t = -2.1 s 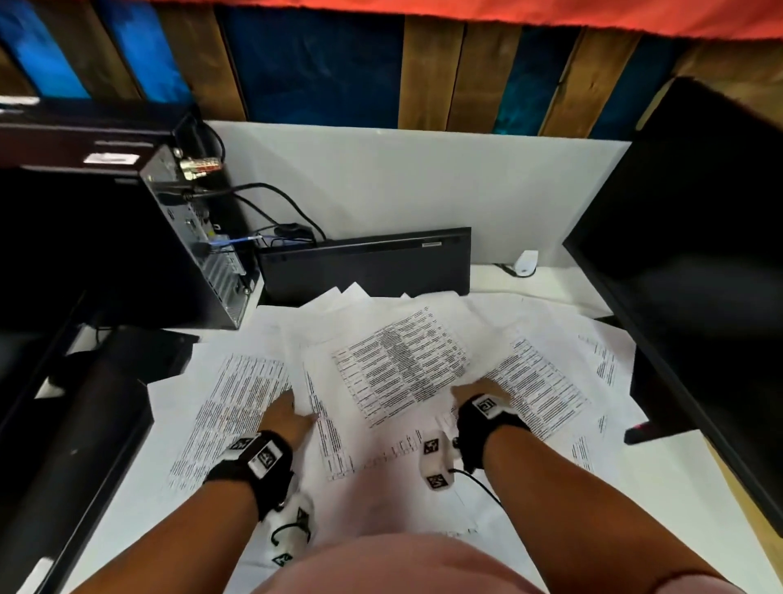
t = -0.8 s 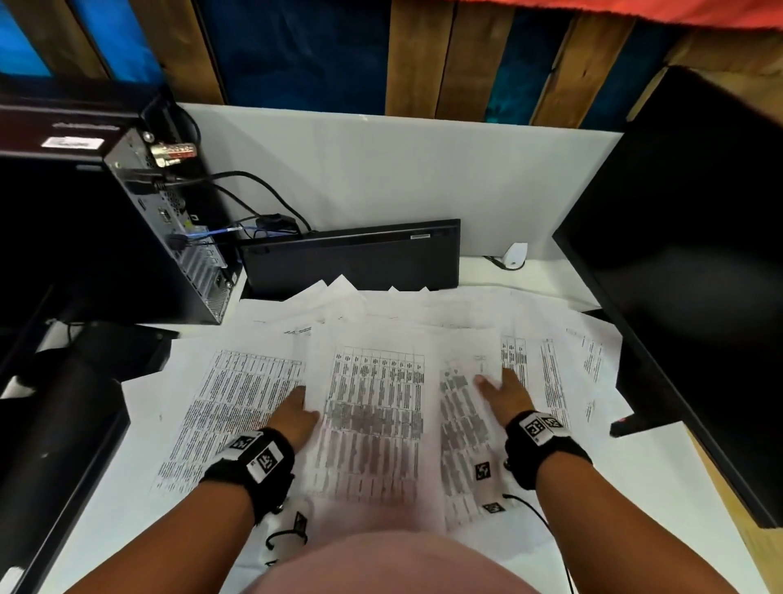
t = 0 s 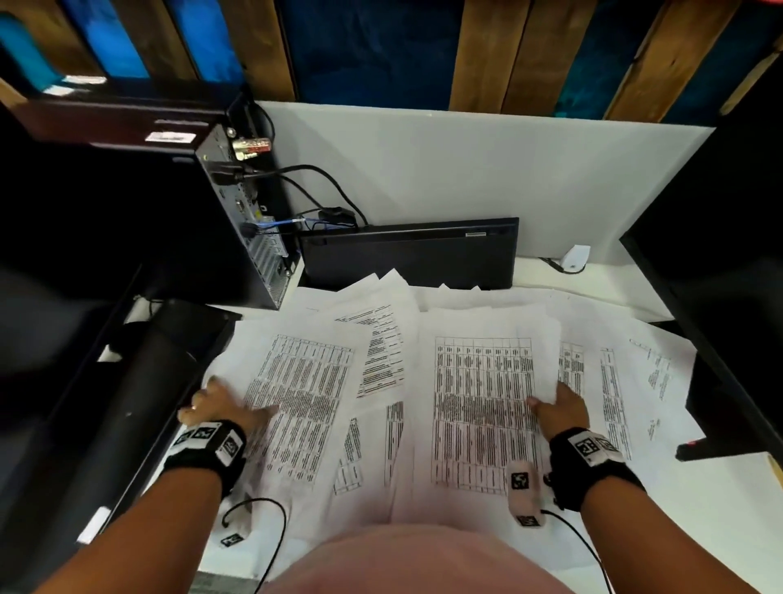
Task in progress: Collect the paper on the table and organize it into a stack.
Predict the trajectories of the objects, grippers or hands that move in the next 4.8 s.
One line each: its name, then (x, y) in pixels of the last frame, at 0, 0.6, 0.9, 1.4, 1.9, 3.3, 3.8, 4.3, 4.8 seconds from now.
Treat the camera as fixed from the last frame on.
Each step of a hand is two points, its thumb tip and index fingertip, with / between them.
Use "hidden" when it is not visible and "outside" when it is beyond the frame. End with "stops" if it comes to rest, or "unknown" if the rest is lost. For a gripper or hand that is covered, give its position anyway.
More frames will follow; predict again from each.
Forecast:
main stack of printed sheets: (481, 414) (468, 404) (466, 396) (457, 401) (461, 405) (492, 436) (447, 408) (503, 434) (459, 411)
fanned bunch of printed sheets: (300, 404) (304, 409) (319, 405) (306, 384) (228, 225) (382, 371) (372, 230) (433, 337) hidden
left hand: (281, 410)/(214, 384) (241, 387)/(237, 387) (266, 396)/(264, 402) (255, 378)/(249, 369) (127, 234)/(132, 251) (315, 382)/(319, 364) (298, 227)/(298, 198) (374, 356)/(372, 341) (344, 376)/(319, 359)
right hand: (528, 398)/(542, 388) (524, 402)/(534, 388) (518, 393)/(526, 385) (510, 401)/(515, 392) (519, 404)/(526, 399) (541, 377)/(558, 386) (530, 388)/(545, 381) (545, 399)/(553, 396) (511, 409)/(532, 402)

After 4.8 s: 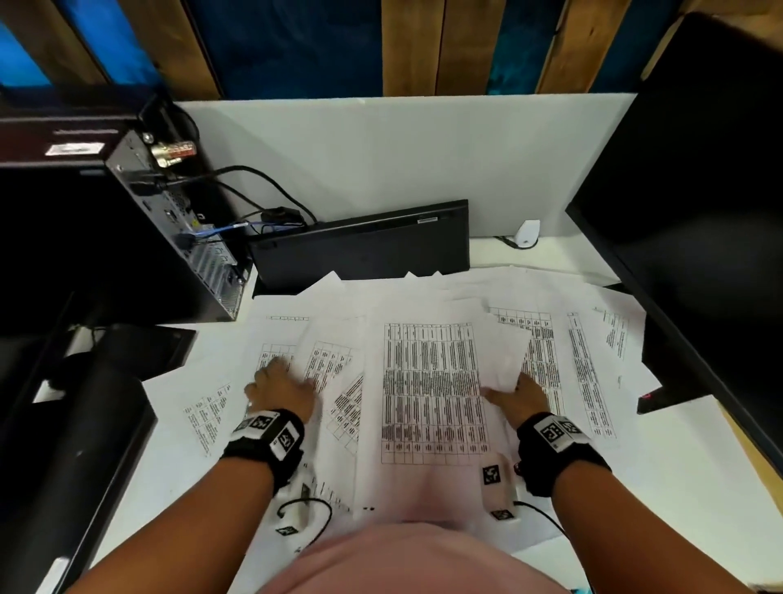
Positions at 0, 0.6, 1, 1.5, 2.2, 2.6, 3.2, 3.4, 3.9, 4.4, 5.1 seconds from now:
main stack of printed sheets: (431, 398) (420, 391) (417, 400) (414, 386) (408, 395) (380, 394) (378, 392) (375, 393) (364, 394) (364, 402) (350, 407)
small bunch of printed sheets: (538, 358) (538, 358) (538, 358) (538, 358) (538, 358) (511, 382) (551, 379) (551, 374) (474, 284) hidden hidden
left hand: (310, 380)/(283, 366) (333, 391)/(319, 386) (350, 416)/(350, 420) (324, 380)/(327, 378) (384, 420)/(342, 387) (341, 433)/(326, 412) (330, 421)/(320, 410) (330, 421)/(318, 411) (329, 419)/(316, 407) (327, 424)/(310, 405) (310, 425)/(294, 426)
right hand: (480, 389)/(500, 379) (476, 380)/(484, 371) (447, 397)/(472, 383) (465, 388)/(472, 377) (453, 398)/(471, 376) (533, 410)/(603, 410) (603, 406)/(623, 398) (615, 385)/(624, 379) (560, 304)/(571, 287) (452, 396)/(477, 380) (428, 396)/(456, 373)

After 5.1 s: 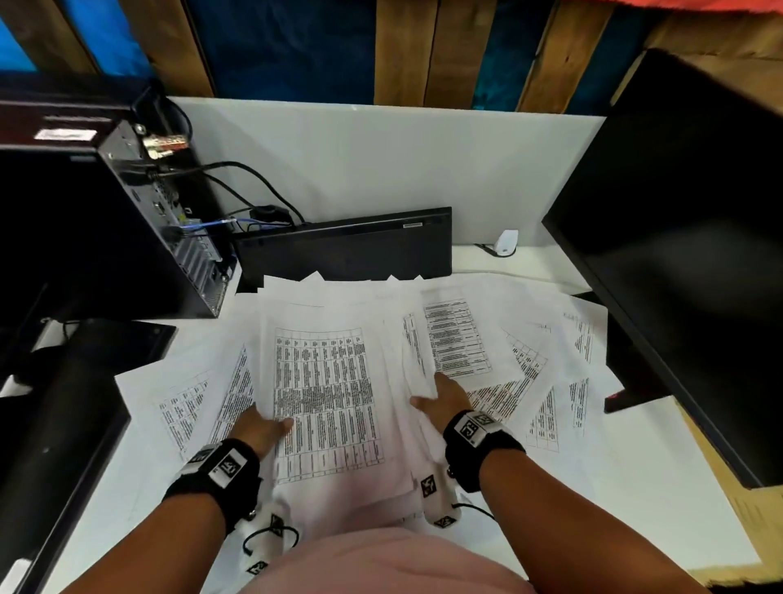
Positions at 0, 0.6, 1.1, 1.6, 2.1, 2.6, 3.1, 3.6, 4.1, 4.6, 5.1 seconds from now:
main stack of printed sheets: (333, 404) (379, 399) (363, 386) (255, 377) (343, 371) (320, 401) (350, 393) (406, 389) (445, 387) (371, 400) (368, 384)
printed sheet with table: (455, 339) (455, 339) (455, 339) (424, 341) hidden hidden hidden hidden hidden hidden hidden
printed sheet with table: (511, 382) (511, 382) (511, 382) (511, 382) (511, 382) (476, 369) hidden hidden hidden hidden hidden
left hand: (292, 422)/(275, 423) (352, 408)/(330, 381) (334, 400)/(324, 386) (226, 402)/(210, 403) (308, 373)/(295, 370) (285, 417)/(267, 391) (303, 403)/(296, 387) (375, 377)/(365, 358) (409, 374)/(387, 327) (329, 360)/(318, 363) (329, 407)/(319, 383)
right hand: (409, 393)/(437, 373) (417, 407)/(435, 375) (411, 400)/(420, 381) (466, 381)/(488, 366) (419, 370)/(402, 349) (483, 384)/(564, 395) (449, 355)/(448, 370) (460, 383)/(494, 371) (476, 392)/(494, 387) (399, 371)/(414, 366) (424, 364)/(457, 337)

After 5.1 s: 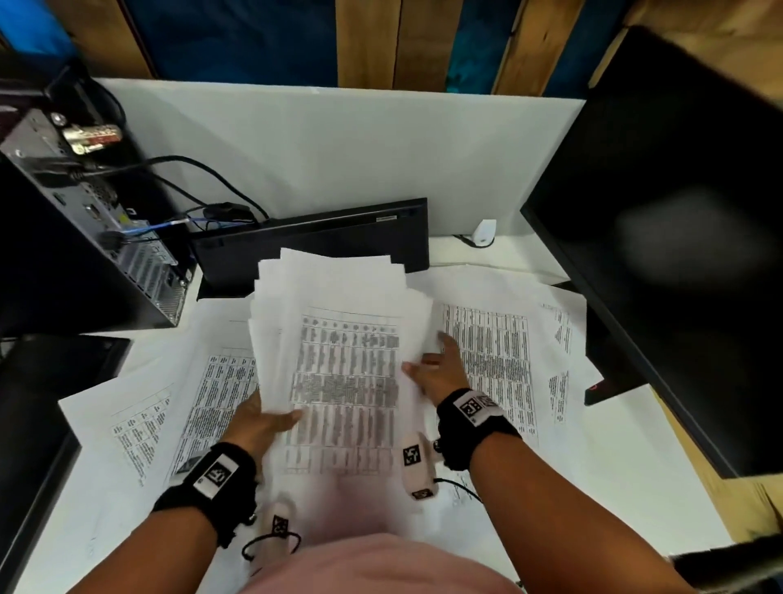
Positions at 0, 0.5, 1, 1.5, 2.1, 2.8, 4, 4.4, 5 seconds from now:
main stack of printed sheets: (345, 392) (305, 404) (304, 405) (297, 399) (302, 414) (355, 397) (325, 401) (322, 398) (343, 415)
loose bunch of printed sheets: (492, 365) (471, 374) (471, 269) (476, 197) (409, 384) hidden hidden hidden hidden
thin bunch of printed sheets: hidden hidden hidden hidden (526, 356) (526, 356) (511, 380) (524, 289) hidden
left hand: (303, 420)/(292, 394) (265, 429)/(256, 405) (263, 432)/(254, 408) (256, 414)/(248, 401) (277, 408)/(257, 396) (268, 377)/(259, 385) (282, 426)/(262, 393) (282, 425)/(263, 391) (297, 393)/(279, 382)
right hand: (403, 367)/(437, 336) (509, 374)/(518, 373) (559, 250)/(559, 231) (555, 221)/(571, 196) (468, 386)/(487, 382) (407, 367)/(420, 363) (544, 392)/(575, 389) (579, 255)/(580, 261) (400, 380)/(410, 401)

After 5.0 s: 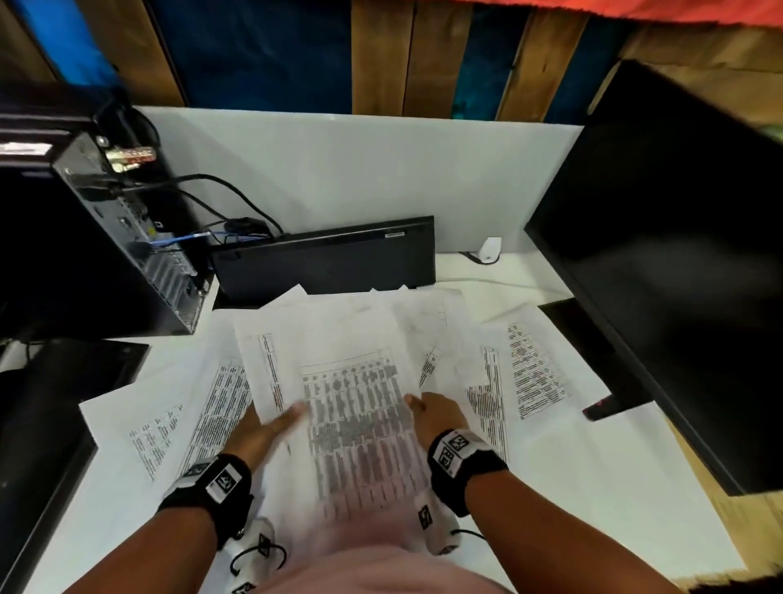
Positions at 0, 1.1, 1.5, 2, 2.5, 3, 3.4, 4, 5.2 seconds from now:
main stack of printed sheets: (349, 423) (340, 428) (341, 429) (335, 432) (339, 411) (275, 409) (272, 403) (377, 399) (427, 405)
few printed sheets: (508, 380) (489, 395) (509, 361) (431, 271) hidden hidden hidden hidden hidden
curled printed sheets: hidden hidden hidden hidden hidden (392, 377) (416, 390) hidden hidden
overlapping printed sheets: (218, 410) (218, 410) (218, 410) (218, 410) (218, 410) (218, 410) (218, 410) (218, 410) (262, 436)
left hand: (305, 398)/(288, 389) (300, 427)/(286, 398) (301, 427)/(283, 398) (293, 425)/(270, 396) (309, 425)/(279, 395) (232, 448)/(221, 410) (227, 438)/(217, 416) (326, 410)/(319, 389) (248, 447)/(181, 428)
right hand: (405, 389)/(415, 411) (510, 371)/(529, 381) (539, 364)/(544, 363) (494, 261)/(494, 262) (387, 394)/(392, 364) (398, 376)/(416, 379) (447, 381)/(461, 366) (478, 399)/(474, 395) (464, 414)/(478, 395)

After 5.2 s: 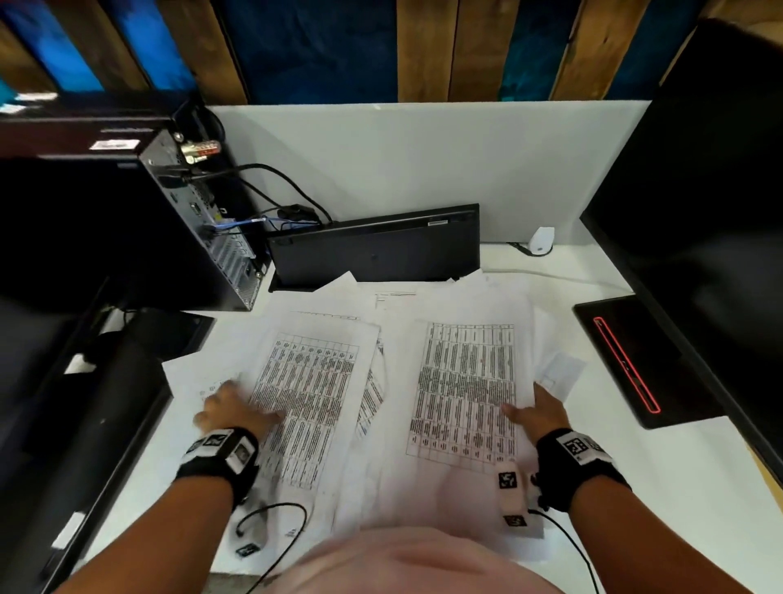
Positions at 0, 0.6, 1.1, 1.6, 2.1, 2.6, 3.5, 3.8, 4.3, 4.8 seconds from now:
main stack of printed sheets: (462, 394) (437, 364) (340, 393) (368, 387) (438, 354) (342, 380) (399, 373) (368, 395) (337, 384) (316, 391)
overlapping printed sheets: (300, 404) (287, 408) (226, 387) (226, 387) (275, 409) (228, 362) (277, 400) (273, 424) hidden hidden
left hand: (290, 414)/(235, 391) (290, 440)/(236, 421) (290, 399)/(276, 392) (294, 400)/(301, 374) (248, 415)/(222, 372) (283, 366)/(283, 359) (284, 406)/(240, 374) (252, 393)/(240, 394) (265, 367)/(262, 378) (290, 400)/(282, 389)
right hand: (500, 407)/(517, 390) (469, 384)/(481, 374) (370, 386)/(406, 368) (390, 399)/(414, 390) (463, 380)/(465, 377) (380, 382)/(400, 374) (426, 376)/(447, 371) (392, 377)/(416, 367) (374, 369)/(407, 359) (336, 387)/(371, 370)

